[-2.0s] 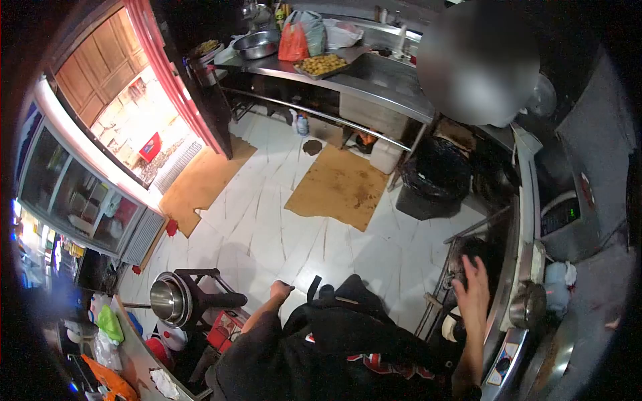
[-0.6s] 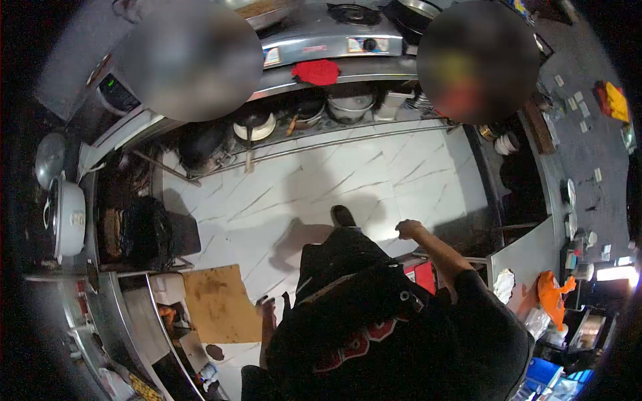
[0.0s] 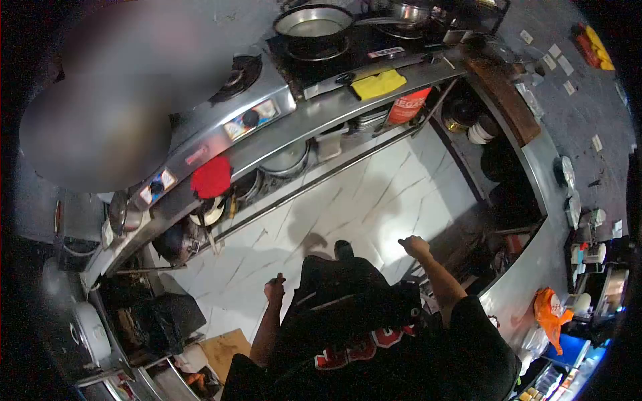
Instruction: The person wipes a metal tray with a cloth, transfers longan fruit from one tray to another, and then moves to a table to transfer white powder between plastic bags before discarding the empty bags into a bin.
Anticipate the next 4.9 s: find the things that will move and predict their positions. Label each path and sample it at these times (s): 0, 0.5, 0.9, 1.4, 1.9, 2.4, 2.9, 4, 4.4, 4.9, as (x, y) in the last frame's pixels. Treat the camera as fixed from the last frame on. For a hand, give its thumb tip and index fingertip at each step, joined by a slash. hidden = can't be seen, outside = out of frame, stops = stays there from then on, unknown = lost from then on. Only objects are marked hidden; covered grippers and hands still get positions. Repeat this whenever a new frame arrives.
smaller rectangular steel tray: hidden hidden hidden hidden (367, 167) (184, 283) (142, 319) (113, 325) (108, 330) (112, 366)
red and white cloth: (95, 178) (95, 178) (95, 178) (95, 178) (95, 178) (95, 178) (95, 178) (75, 177) (102, 346) (102, 358)
left hand: (279, 273)/(283, 278) (310, 242)/(306, 237) (324, 256)/(318, 259) (326, 255)/(324, 259) (286, 276)/(285, 280) (209, 305)/(216, 299) (164, 336)/(161, 336) (121, 349)/(126, 342) (124, 359)/(126, 352) (127, 386)/(128, 386)
right hand: (398, 239)/(404, 243) (408, 152)/(407, 155) (379, 113)/(376, 115) (381, 115)/(380, 118) (377, 173)/(377, 172) (205, 282)/(210, 280) (152, 314)/(154, 310) (71, 173)/(74, 165) (112, 345)/(108, 346) (105, 351)/(103, 352)

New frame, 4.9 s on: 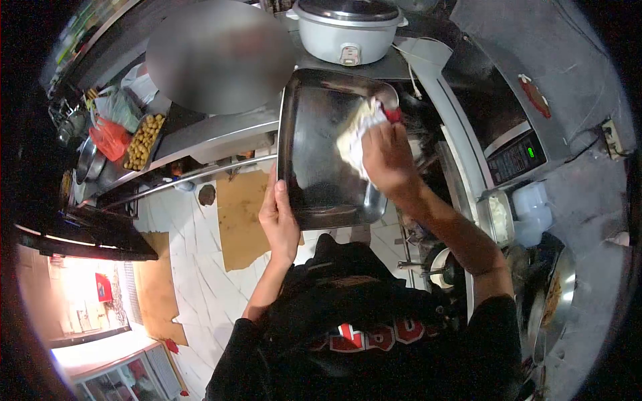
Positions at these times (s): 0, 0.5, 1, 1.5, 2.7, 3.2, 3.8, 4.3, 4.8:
smaller rectangular steel tray: (336, 148) (328, 153) (327, 165) (357, 167) (366, 154) (331, 171) (149, 244) (115, 244) (109, 210)
red and white cloth: (365, 133) (343, 195) (335, 207) (333, 154) (546, 207) (551, 208) hidden hidden hidden
left hand: (281, 183)/(276, 166) (277, 181)/(271, 164) (272, 195)/(276, 182) (298, 184)/(308, 177) (332, 157)/(324, 147) (291, 188)/(281, 185) (140, 276)/(144, 273) (113, 276)/(118, 273) (98, 233)/(102, 234)
right hand: (375, 147)/(373, 139) (333, 220)/(334, 207) (336, 228)/(330, 219) (321, 180)/(321, 168) (536, 222)/(540, 212) (530, 144)/(539, 132) (188, 171)/(192, 166) (142, 165)/(151, 174) (164, 154)/(165, 156)

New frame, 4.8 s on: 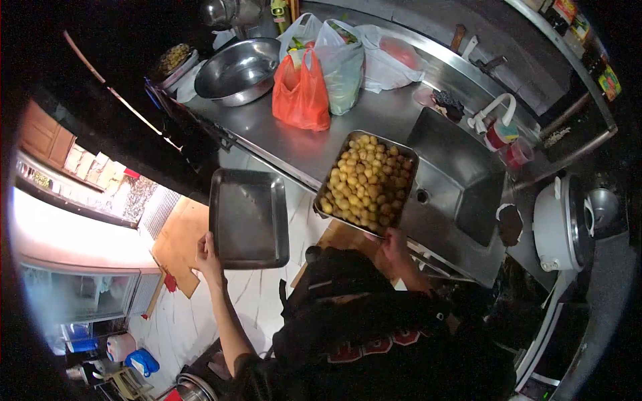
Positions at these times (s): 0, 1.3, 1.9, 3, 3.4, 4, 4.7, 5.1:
smaller rectangular steel tray: (249, 219) (361, 170) stops
larger rectangular steel tray: (367, 183) (389, 137) (398, 134) (399, 137) (403, 142) (395, 144) (402, 140) (407, 140)
pile of longan fruit: (367, 183) (392, 133) (397, 125) (395, 126) (388, 128) (375, 132) (363, 124) (361, 126)
left hand: (207, 232)/(212, 232) (344, 117)/(350, 132) (356, 104)/(360, 116) (356, 109)/(366, 108) (360, 110)/(368, 110) (351, 123)/(358, 121) (344, 131)/(346, 127) (363, 121)/(368, 118)
right hand: (384, 222)/(377, 216) (408, 190)/(407, 181) (426, 155)/(421, 153) (423, 166)/(419, 165) (432, 163)/(432, 165) (425, 168)/(428, 167) stops

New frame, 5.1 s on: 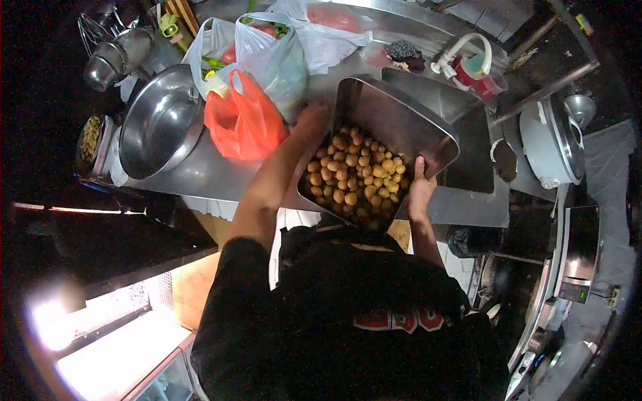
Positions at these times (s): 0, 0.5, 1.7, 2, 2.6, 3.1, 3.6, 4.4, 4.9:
larger rectangular steel tray: (393, 130) (383, 143) (376, 157) (412, 133) (398, 145) (421, 127) (424, 127) (470, 174) (464, 161)
left hand: (325, 115)/(329, 110) (330, 160)/(324, 143) (354, 164)/(345, 144) (352, 162)/(351, 150) (344, 158)/(340, 145) (358, 170)/(361, 157) (393, 188)/(402, 181) (342, 145)/(344, 142) (345, 141)/(350, 135)
right hand: (421, 155)/(422, 151) (420, 161)/(422, 159) (415, 186)/(422, 178) (435, 165)/(441, 161) (428, 170)/(431, 163) (441, 159)/(436, 158) (445, 156)/(442, 154) (474, 202)/(467, 197) (472, 190)/(464, 189)

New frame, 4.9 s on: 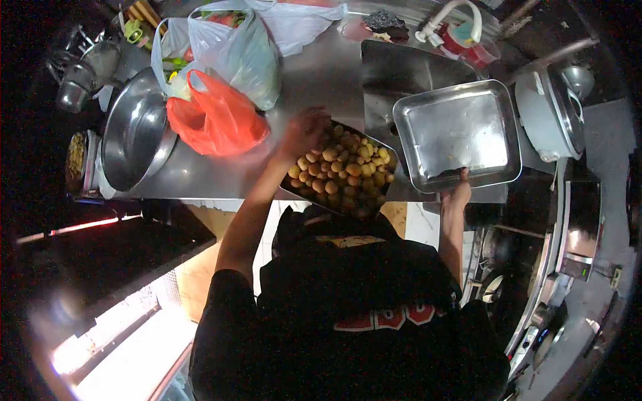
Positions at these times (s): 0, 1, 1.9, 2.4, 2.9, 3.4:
smaller rectangular steel tray: (339, 169) (337, 167) (360, 182) (360, 182) (360, 182) (349, 185)
larger rectangular steel tray: (456, 136) (430, 102) (377, 68) (359, 62) (381, 56) (341, 69)
pile of longan fruit: (340, 169) (338, 168) (362, 185) (362, 185) (362, 185) (351, 187)
left hand: (322, 125)/(327, 118) (390, 174)/(388, 163) (399, 112)/(394, 104) (373, 138)/(365, 140) (297, 221)/(300, 218) (341, 208)/(341, 209)
right hand: (467, 167)/(457, 166) (453, 126)/(446, 118) (426, 95)/(410, 86) (416, 88)/(402, 78) (415, 62)/(409, 66) (370, 72)/(362, 77)

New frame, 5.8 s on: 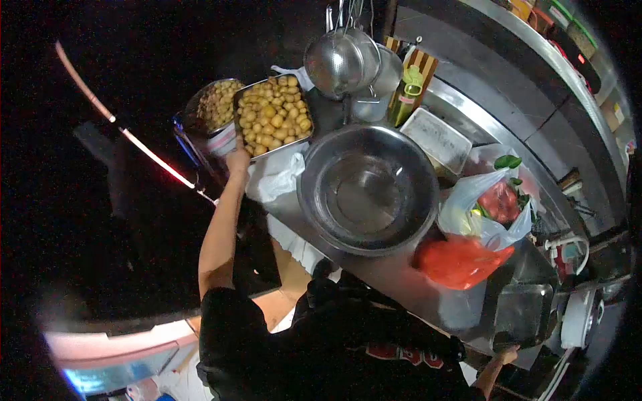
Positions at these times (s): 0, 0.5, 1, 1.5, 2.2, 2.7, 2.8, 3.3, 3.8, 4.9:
smaller rectangular steel tray: (273, 115) (305, 110) (313, 116) (305, 113) (306, 109) (306, 109) hidden hidden hidden hidden
larger rectangular steel tray: (522, 316) (507, 366) (487, 381) outside outside outside outside outside outside outside
pile of longan fruit: (273, 115) (305, 110) (317, 117) (303, 111) (305, 108) (305, 108) hidden hidden hidden hidden
left hand: (239, 132)/(245, 149) (288, 122)/(284, 117) (303, 131)/(301, 125) (311, 129)/(313, 121) (364, 112)/(371, 120) (524, 360)/(523, 359) (530, 376)/(529, 375) (543, 386)/(545, 384) (547, 378)/(542, 376) outside
right hand: (510, 340)/(513, 338) (491, 385)/(481, 389) outside outside outside outside outside outside unknown

